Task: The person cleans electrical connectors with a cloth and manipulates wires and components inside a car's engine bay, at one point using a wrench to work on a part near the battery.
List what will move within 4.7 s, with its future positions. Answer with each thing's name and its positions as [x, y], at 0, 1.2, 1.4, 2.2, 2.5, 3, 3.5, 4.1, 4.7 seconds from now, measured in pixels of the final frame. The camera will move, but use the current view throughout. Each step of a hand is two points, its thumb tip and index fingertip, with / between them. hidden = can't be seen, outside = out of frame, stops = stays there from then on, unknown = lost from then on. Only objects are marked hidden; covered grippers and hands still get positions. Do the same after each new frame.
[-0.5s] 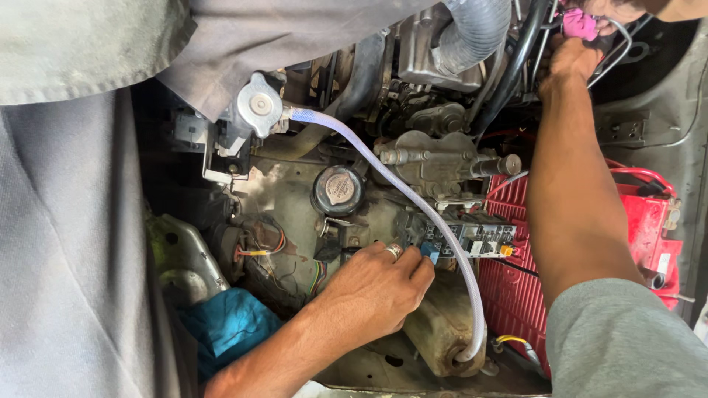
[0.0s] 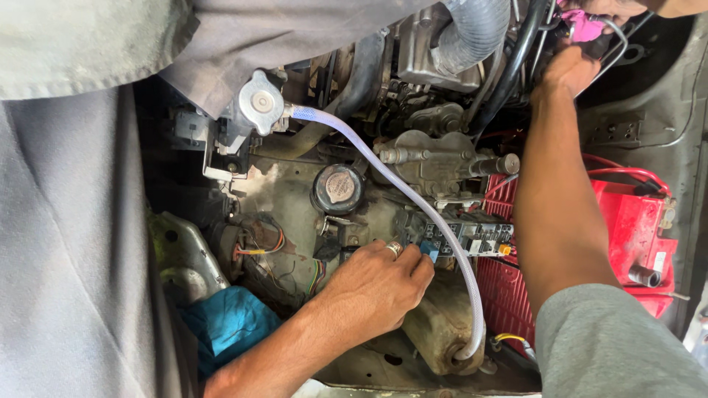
pink cloth: [582, 25] [596, 9] [590, 2] [582, 15] [581, 9] [581, 23] [577, 26] [574, 35] [572, 24]
left hand: [404, 295]/[417, 271] [408, 296]/[421, 273] [407, 296]/[420, 272] [409, 308]/[421, 282] [406, 323]/[424, 286] [401, 312]/[420, 283] [395, 316]/[419, 281] [399, 320]/[422, 284] [400, 334]/[425, 291]
right hand: [571, 46]/[578, 40] [619, 5]/outside [598, 2]/[585, 1] [574, 20]/[571, 15] [570, 26]/[575, 22] [575, 29]/[574, 34] [566, 44]/[574, 42] [567, 43]/[575, 44] [559, 35]/[566, 39]

